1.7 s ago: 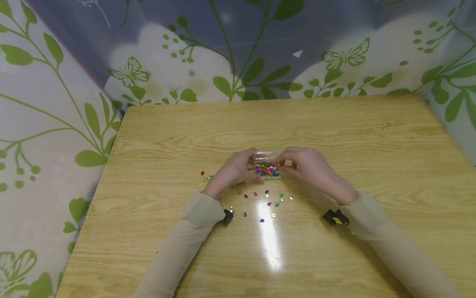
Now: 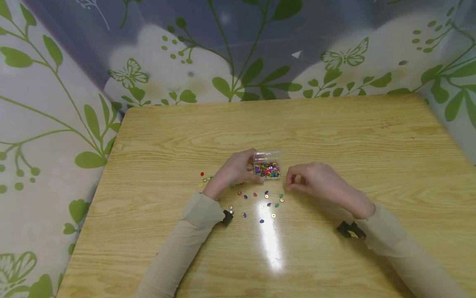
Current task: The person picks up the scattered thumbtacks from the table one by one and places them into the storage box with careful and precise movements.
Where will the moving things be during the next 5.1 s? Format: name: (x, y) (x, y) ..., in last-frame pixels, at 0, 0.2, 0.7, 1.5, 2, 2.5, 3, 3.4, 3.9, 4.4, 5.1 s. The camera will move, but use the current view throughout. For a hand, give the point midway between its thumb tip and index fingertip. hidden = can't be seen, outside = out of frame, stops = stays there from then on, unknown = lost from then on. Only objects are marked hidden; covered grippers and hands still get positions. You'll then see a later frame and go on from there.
gold thumbtack: (286, 187) (283, 177) (268, 171) hidden hidden hidden hidden hidden hidden hidden hidden
green thumbtack: (282, 195) (282, 195) (282, 195) (282, 195) (280, 195) (279, 189) (278, 175) (276, 168) (274, 166) hidden hidden
right hand: (286, 184) (284, 179) (270, 170) (266, 168) (277, 193) (279, 189) (280, 177) (276, 168) (275, 167) (278, 185) (278, 195)

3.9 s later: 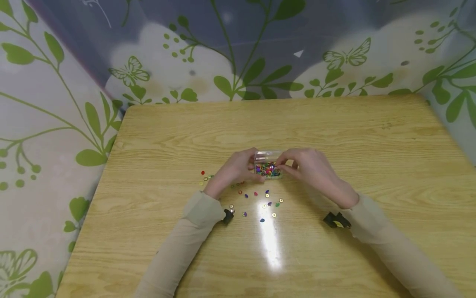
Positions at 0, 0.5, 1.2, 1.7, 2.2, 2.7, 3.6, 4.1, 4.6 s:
gold thumbtack: (281, 200) (281, 200) (281, 199) (282, 187) (277, 170) (275, 164) hidden hidden hidden
left hand: (263, 169) (262, 169) (262, 169) (262, 169) (263, 169) (263, 169) (263, 169) (263, 169) (230, 151)
right hand: (276, 166) (279, 185) (279, 195) (281, 186) (277, 171) (277, 162) (272, 164) stops

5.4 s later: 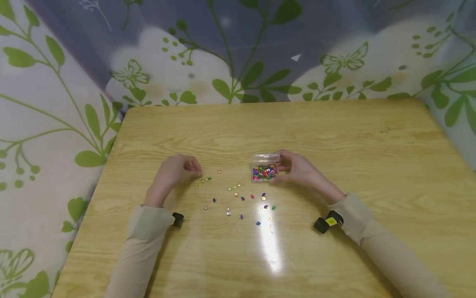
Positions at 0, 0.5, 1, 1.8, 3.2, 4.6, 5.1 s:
red thumbtack: (201, 173) (217, 163) (255, 165) hidden hidden hidden hidden
copper-colored thumbtack: (219, 171) (219, 171) hidden hidden (235, 168) hidden hidden
left hand: (203, 172) (218, 164) (254, 166) (252, 158) (235, 167) (238, 156) (214, 175)

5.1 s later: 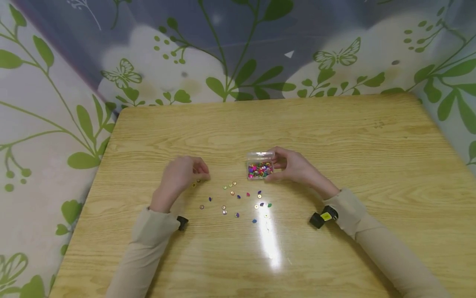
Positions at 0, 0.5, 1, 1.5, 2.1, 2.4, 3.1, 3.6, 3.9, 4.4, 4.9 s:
green thumbtack: (207, 176) (207, 170) (218, 165) (249, 166) (251, 164) hidden hidden hidden hidden hidden hidden
gold thumbtack: hidden hidden hidden hidden (202, 178) (202, 178) (201, 178) (202, 177) (201, 170) (217, 166) (246, 166)
left hand: (209, 174) (209, 168) (216, 165) (247, 167) (252, 163) (249, 164) (205, 174) (204, 175) (202, 168) (218, 166) (247, 167)

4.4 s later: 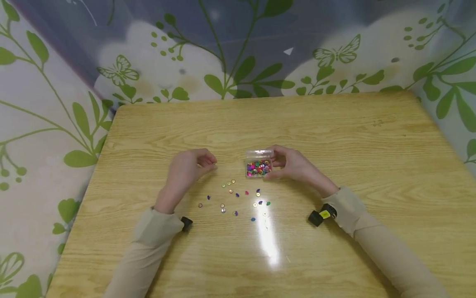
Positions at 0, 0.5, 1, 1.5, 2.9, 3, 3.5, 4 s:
gold thumbtack: (216, 165) (245, 164) (251, 163) hidden hidden hidden hidden hidden
gold thumbtack: (196, 179) (196, 179) (196, 179) hidden (197, 169) (200, 168) (230, 166) (254, 166)
left hand: (217, 164) (246, 165) (251, 164) (224, 155) (199, 168) (203, 167) (231, 165) (253, 167)

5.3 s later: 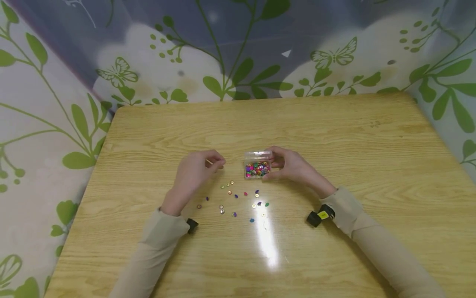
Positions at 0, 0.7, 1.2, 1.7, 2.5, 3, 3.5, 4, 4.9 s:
yellow thumbtack: hidden (193, 184) (193, 174) (216, 164) (255, 165) stops
left hand: (225, 162) (195, 181) (196, 173) (216, 163) (254, 166) (254, 162) (235, 157) (209, 179) (201, 197)

